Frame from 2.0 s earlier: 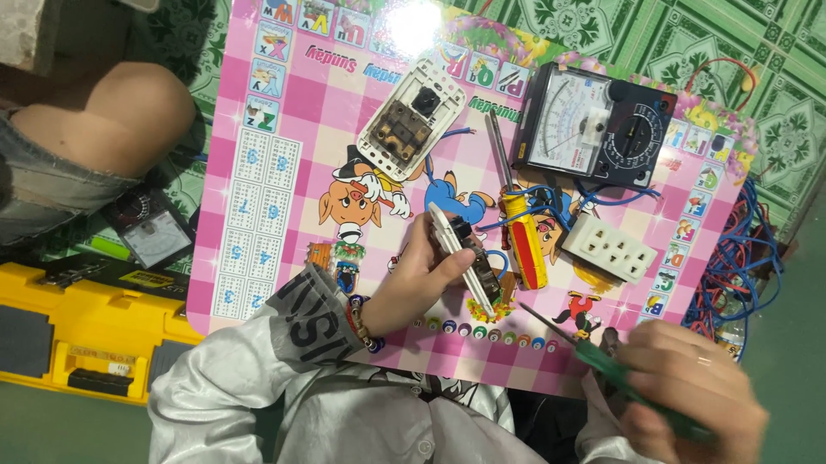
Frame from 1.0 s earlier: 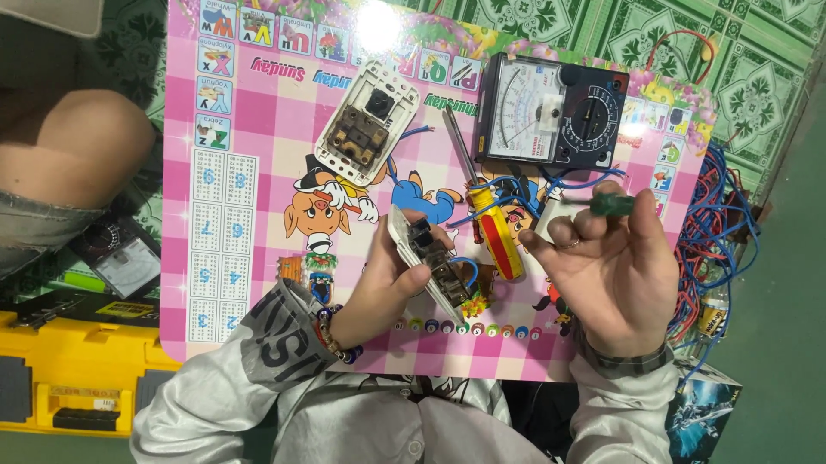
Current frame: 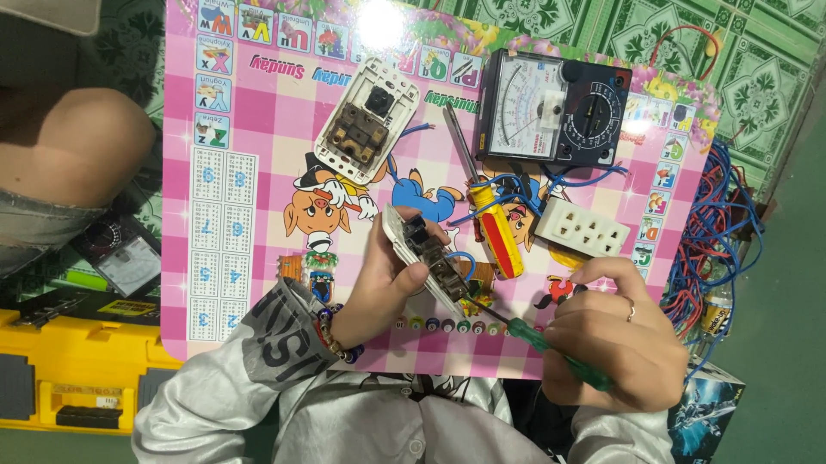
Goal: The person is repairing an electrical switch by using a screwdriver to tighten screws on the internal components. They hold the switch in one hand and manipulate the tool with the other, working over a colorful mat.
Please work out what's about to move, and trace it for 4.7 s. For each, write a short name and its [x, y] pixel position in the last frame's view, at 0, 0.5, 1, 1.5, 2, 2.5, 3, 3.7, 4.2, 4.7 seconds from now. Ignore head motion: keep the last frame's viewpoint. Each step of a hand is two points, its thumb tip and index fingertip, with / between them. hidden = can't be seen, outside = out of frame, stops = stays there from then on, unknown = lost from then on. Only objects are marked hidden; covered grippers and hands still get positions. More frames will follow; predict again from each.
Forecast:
white electrical switch with blue wire loop: [426, 262] [427, 253] [426, 251] [418, 246] [418, 245] [417, 241] [415, 241] [417, 243] [418, 243] [413, 237]
green-handled screwdriver: [536, 339] [517, 331] [513, 316] [510, 318] [515, 302] [516, 293] [512, 306] [515, 316] [511, 306] [506, 303]
left hand: [421, 267]/[417, 219] [425, 254]/[414, 216] [430, 257]/[412, 218] [422, 247]/[405, 211] [424, 247]/[408, 212] [426, 246]/[403, 207] [428, 249]/[402, 207] [423, 250]/[405, 208] [425, 251]/[405, 208] [430, 251]/[401, 211]
right hand: [537, 347]/[556, 336] [507, 376]/[512, 348] [514, 330]/[529, 318] [528, 350]/[526, 323] [525, 331]/[540, 313] [512, 309]/[534, 287] [530, 343]/[535, 307] [527, 343]/[537, 314] [506, 326]/[526, 307] [497, 327]/[522, 298]

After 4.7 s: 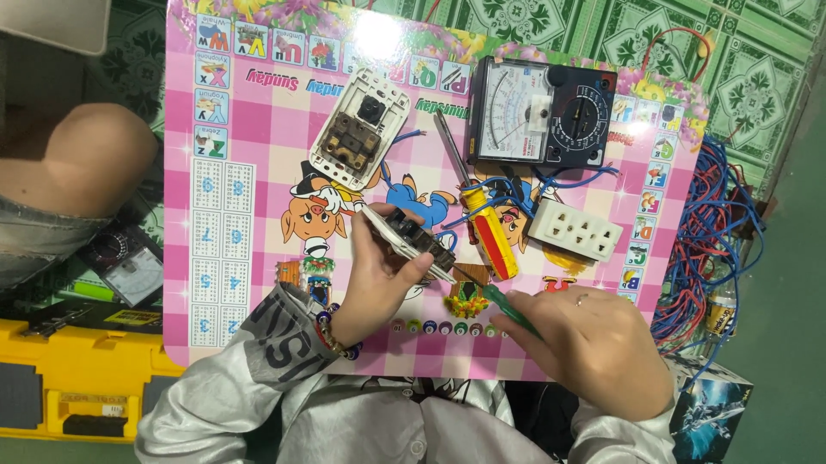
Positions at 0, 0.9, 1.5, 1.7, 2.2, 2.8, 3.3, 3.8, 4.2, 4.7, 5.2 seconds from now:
white electrical switch with blue wire loop: [409, 241] [408, 246] [410, 249] [412, 247] [418, 253] [411, 249] [401, 251] [393, 251] [397, 253] [398, 257] [405, 254]
green-handled screwdriver: [501, 303] [527, 305] [516, 306] [513, 306] [504, 304] [491, 313] [492, 313] [503, 310] [525, 318] [513, 318] [503, 308]
left hand: [425, 254]/[397, 216] [407, 250]/[395, 212] [412, 253]/[399, 214] [417, 251]/[401, 214] [438, 267]/[410, 218] [432, 262]/[402, 220] [417, 266]/[385, 219] [409, 272]/[372, 222] [404, 269]/[379, 220] [399, 263]/[387, 217] [412, 254]/[391, 215]
right hand: [492, 328]/[515, 297] [539, 334]/[550, 315] [535, 334]/[532, 314] [544, 334]/[529, 310] [522, 324]/[518, 307] [507, 338]/[500, 322] [496, 339]/[504, 325] [495, 329]/[519, 304] [517, 334]/[546, 313] [549, 336]/[531, 322] [535, 327]/[522, 311]

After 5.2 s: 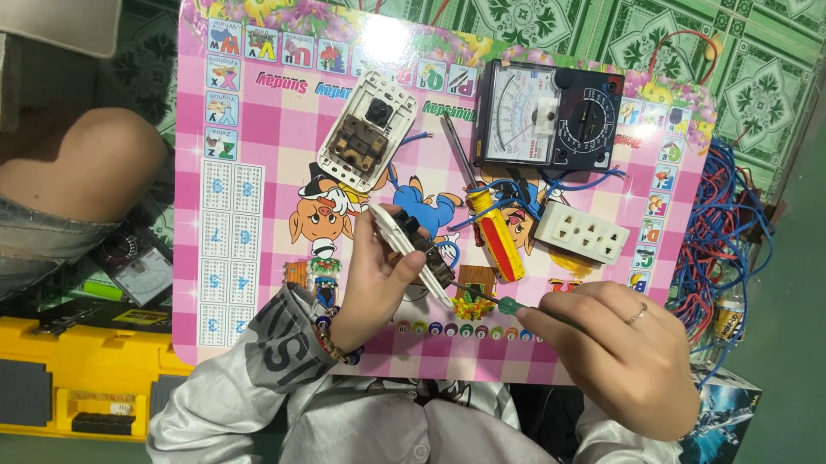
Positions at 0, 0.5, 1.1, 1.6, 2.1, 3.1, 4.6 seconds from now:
white electrical switch with blue wire loop: [413, 254] [419, 254] [420, 255] [416, 248] [401, 251] [384, 219] [406, 205]
green-handled screwdriver: [512, 307] [508, 306] [508, 309] [496, 300] [501, 307] [496, 251] [509, 247]
left hand: [421, 254]/[400, 215] [435, 255]/[409, 217] [439, 258]/[412, 221] [438, 262]/[403, 214] [427, 273]/[385, 221] [418, 239]/[361, 195] [449, 215]/[382, 170]
right hand: [545, 327]/[531, 310] [529, 322]/[531, 309] [532, 331]/[521, 311] [504, 319]/[508, 305] [500, 329]/[519, 310] [498, 260]/[513, 243] [517, 260]/[525, 248]

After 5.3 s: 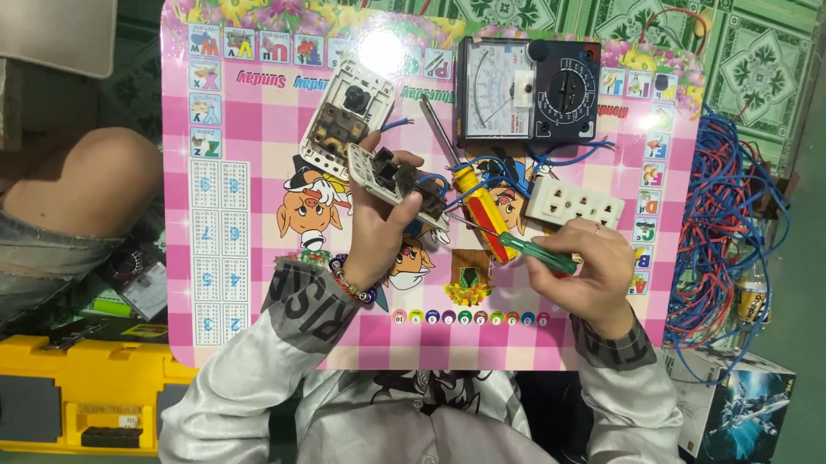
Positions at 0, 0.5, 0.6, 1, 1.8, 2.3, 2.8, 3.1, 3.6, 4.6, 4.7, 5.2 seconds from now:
white electrical switch with blue wire loop: [398, 184] [396, 185] [396, 184] [392, 181] [391, 192] [391, 200] [397, 205] [398, 206] [395, 207] [377, 181] stops
green-handled screwdriver: [516, 244] [511, 241] [511, 241] [507, 237] [501, 236] [501, 225] [501, 221] [502, 221] [501, 219] [492, 244] stops
left hand: [420, 195]/[378, 138] [426, 200]/[373, 138] [426, 199]/[371, 139] [427, 199]/[360, 139] [440, 208]/[362, 159] [442, 210]/[362, 163] [442, 213]/[358, 169] [445, 213]/[358, 173] [443, 213]/[357, 174] [390, 190]/[346, 127] [395, 192]/[348, 129] [405, 197]/[339, 134]
right hand: [520, 254]/[535, 244] [516, 250]/[530, 242] [515, 249]/[528, 241] [510, 244]/[525, 238] [509, 250]/[517, 239] [517, 235]/[515, 228] [524, 228]/[521, 236] [523, 229]/[520, 238] [522, 226]/[519, 234] [500, 260]/[509, 246] stops

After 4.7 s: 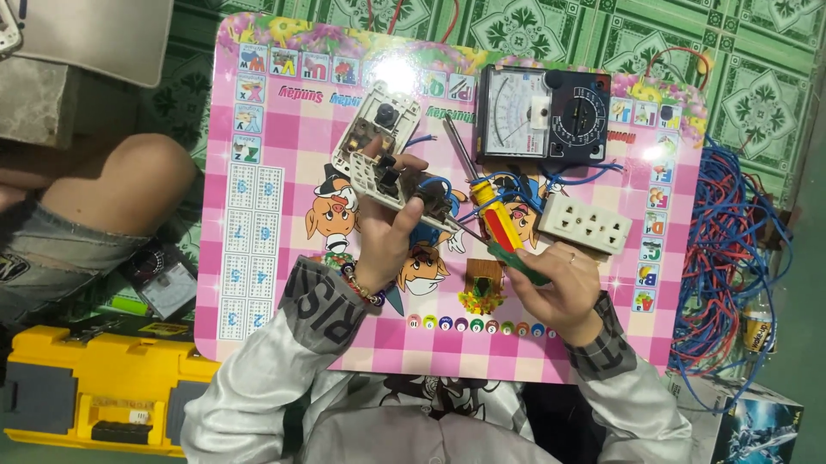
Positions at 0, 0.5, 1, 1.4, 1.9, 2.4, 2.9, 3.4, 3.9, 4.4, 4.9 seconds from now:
white electrical switch with blue wire loop: [403, 191] [400, 193] [403, 214] [411, 218] [260, 135] [383, 180] [414, 194] [430, 218] [473, 251] stops
green-handled screwdriver: [503, 254] [503, 252] [505, 248] [513, 240] [579, 203] [624, 118] [587, 102] [594, 105] [566, 243] [532, 271] [528, 276]
left hand: [418, 201]/[377, 143] [427, 206]/[369, 147] [457, 229]/[373, 176] [464, 233]/[382, 183] [236, 121]/[257, 104] [393, 167]/[378, 130] [426, 188]/[404, 144] [449, 216]/[436, 163] [491, 269]/[477, 197] [477, 257]/[473, 208] [484, 268]/[466, 197]
right hand: [508, 269]/[517, 255] [511, 267]/[516, 253] [517, 257]/[516, 250] [534, 247]/[528, 251] [559, 228]/[546, 215] [589, 123]/[601, 124] [578, 111]/[592, 95] [587, 108]/[591, 102] [518, 228]/[514, 223] [484, 254]/[484, 249] [482, 257]/[481, 252]

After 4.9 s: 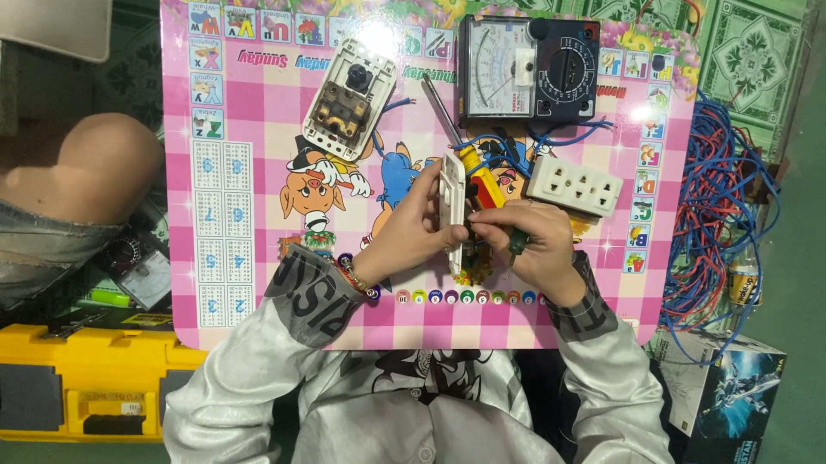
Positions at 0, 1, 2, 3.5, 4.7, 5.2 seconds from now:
green-handled screwdriver: [519, 238] [512, 213] [541, 182] [520, 200] [614, 217] [562, 245]
left hand: [473, 233]/[452, 160] [478, 227]/[445, 158] [457, 207]/[450, 164] [472, 217]/[455, 169] [467, 219]/[462, 173] [469, 224]/[456, 175]
right hand: [471, 221]/[469, 216] [470, 220]/[470, 209] [485, 243]/[515, 189] [475, 224]/[493, 212] [620, 232]/[614, 209] [581, 256]/[561, 238]

